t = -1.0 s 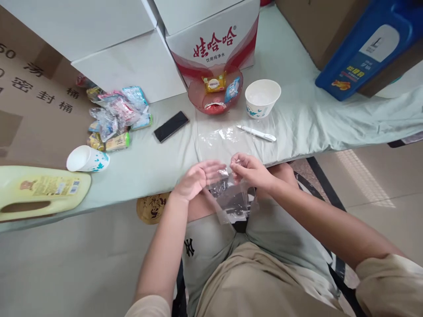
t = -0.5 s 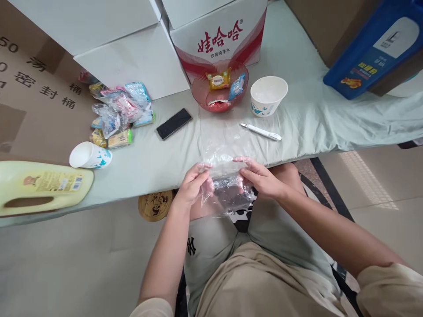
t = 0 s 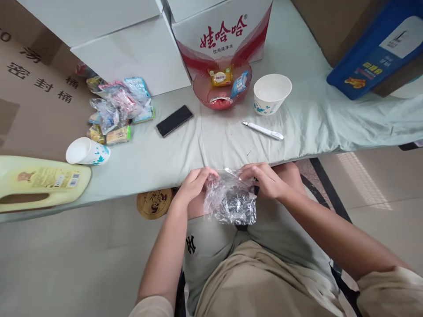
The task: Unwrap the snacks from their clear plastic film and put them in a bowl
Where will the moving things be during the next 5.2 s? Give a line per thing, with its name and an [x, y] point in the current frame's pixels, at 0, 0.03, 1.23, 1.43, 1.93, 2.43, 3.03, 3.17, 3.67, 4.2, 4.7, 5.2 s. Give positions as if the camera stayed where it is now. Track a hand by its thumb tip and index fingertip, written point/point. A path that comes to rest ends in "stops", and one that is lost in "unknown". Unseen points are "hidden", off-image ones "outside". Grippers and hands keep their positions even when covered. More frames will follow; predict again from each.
clear plastic film: [230, 196] [230, 197] [234, 187] [236, 188] [232, 181] [240, 176] [236, 181] [235, 183] [273, 127] hidden hidden hidden
left hand: [214, 167]/[218, 177] [216, 169]/[219, 177] [219, 181]/[223, 178] [215, 180]/[219, 182] [220, 182]/[214, 173] [210, 174]/[209, 174] [231, 178]/[236, 176] [228, 178]/[235, 177] [201, 156]/[204, 156] [207, 159]/[208, 158] stops
right hand: [246, 166]/[238, 184] [245, 166]/[238, 183] [244, 173]/[241, 176] [253, 171]/[248, 181] [246, 176]/[251, 172] [248, 176]/[255, 178] [239, 181]/[242, 176] [238, 183]/[242, 174] [272, 132]/[284, 132] [266, 71]/[278, 88] unknown

